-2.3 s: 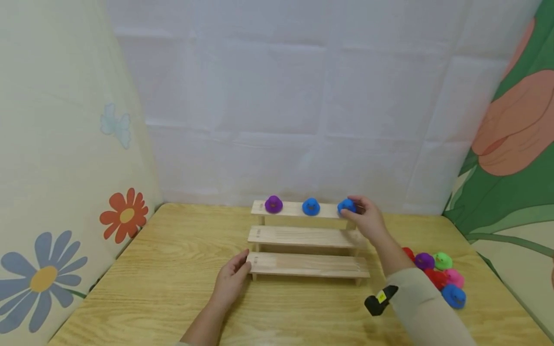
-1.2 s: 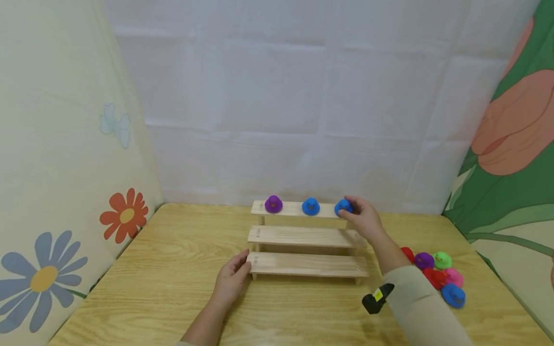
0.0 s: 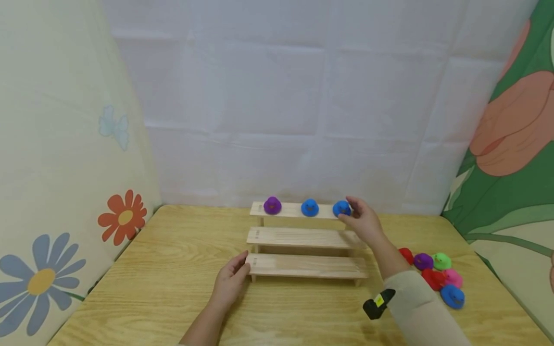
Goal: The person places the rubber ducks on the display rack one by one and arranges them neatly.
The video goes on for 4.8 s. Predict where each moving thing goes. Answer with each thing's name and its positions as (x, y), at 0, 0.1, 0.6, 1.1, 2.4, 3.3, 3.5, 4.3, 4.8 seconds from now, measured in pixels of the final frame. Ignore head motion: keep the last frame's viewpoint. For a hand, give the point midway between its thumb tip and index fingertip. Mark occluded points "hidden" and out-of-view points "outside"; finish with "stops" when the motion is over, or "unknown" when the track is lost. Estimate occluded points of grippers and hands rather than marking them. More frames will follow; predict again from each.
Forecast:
right hand: (325, 205) (327, 206) (337, 212) (362, 223) (412, 263) (431, 272) (431, 275) (427, 283) (429, 286)

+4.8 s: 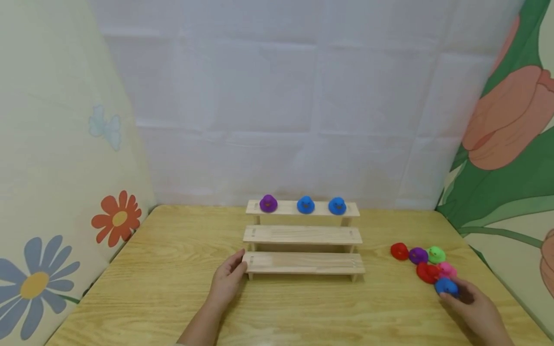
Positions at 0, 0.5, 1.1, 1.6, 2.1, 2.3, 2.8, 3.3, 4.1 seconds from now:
blue rubber duck: (446, 287) (443, 289) (448, 282) (442, 276) (417, 265) (408, 260) (386, 250) (364, 243) (336, 238)
right hand: (424, 280) (420, 280) (427, 274) (419, 267) (396, 258) (387, 254) (365, 243) (345, 237) (318, 233)

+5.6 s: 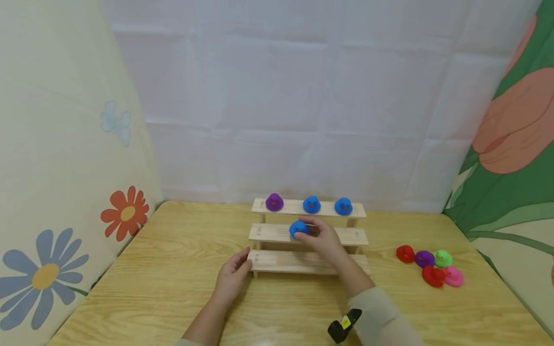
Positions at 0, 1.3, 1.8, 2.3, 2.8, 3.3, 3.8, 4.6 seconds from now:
blue rubber duck: (299, 230) (275, 229) stops
right hand: (279, 225) (253, 224) (252, 224) (253, 224) (256, 223) (266, 225) (280, 227) (308, 231)

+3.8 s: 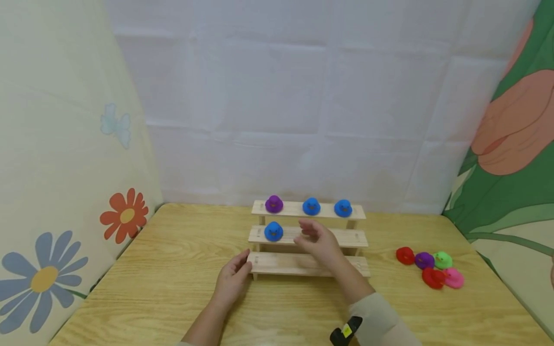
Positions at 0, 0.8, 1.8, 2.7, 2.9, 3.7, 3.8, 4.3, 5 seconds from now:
red rubber duck: (434, 278) (434, 278) (434, 278) (434, 278) (434, 278) (434, 278) (434, 278) (428, 277) (418, 278)
right hand: (279, 229) (308, 233) (350, 240) (393, 254) (401, 256) (416, 262) (417, 263) (411, 265) (398, 268)

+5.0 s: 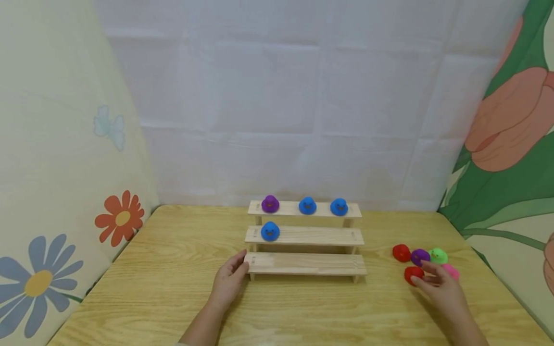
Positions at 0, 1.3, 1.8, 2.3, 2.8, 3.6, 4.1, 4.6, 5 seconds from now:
red rubber duck: (414, 275) hidden hidden (397, 258) (378, 251) (352, 237) (335, 234) (323, 231) (317, 231)

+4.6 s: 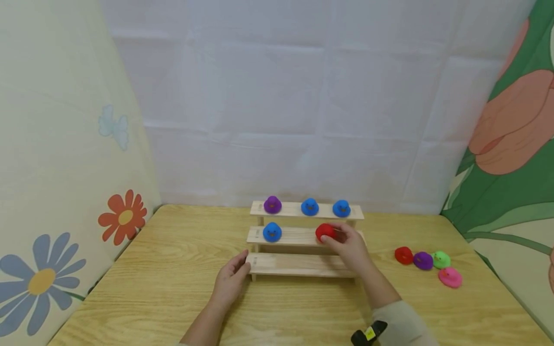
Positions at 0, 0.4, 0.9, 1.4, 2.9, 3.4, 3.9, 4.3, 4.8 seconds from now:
red rubber duck: (325, 233) (319, 232) (312, 232) stops
right hand: (306, 228) (299, 228) (291, 228) (288, 230) (303, 229) (317, 231) (336, 234) (351, 238) (371, 244)

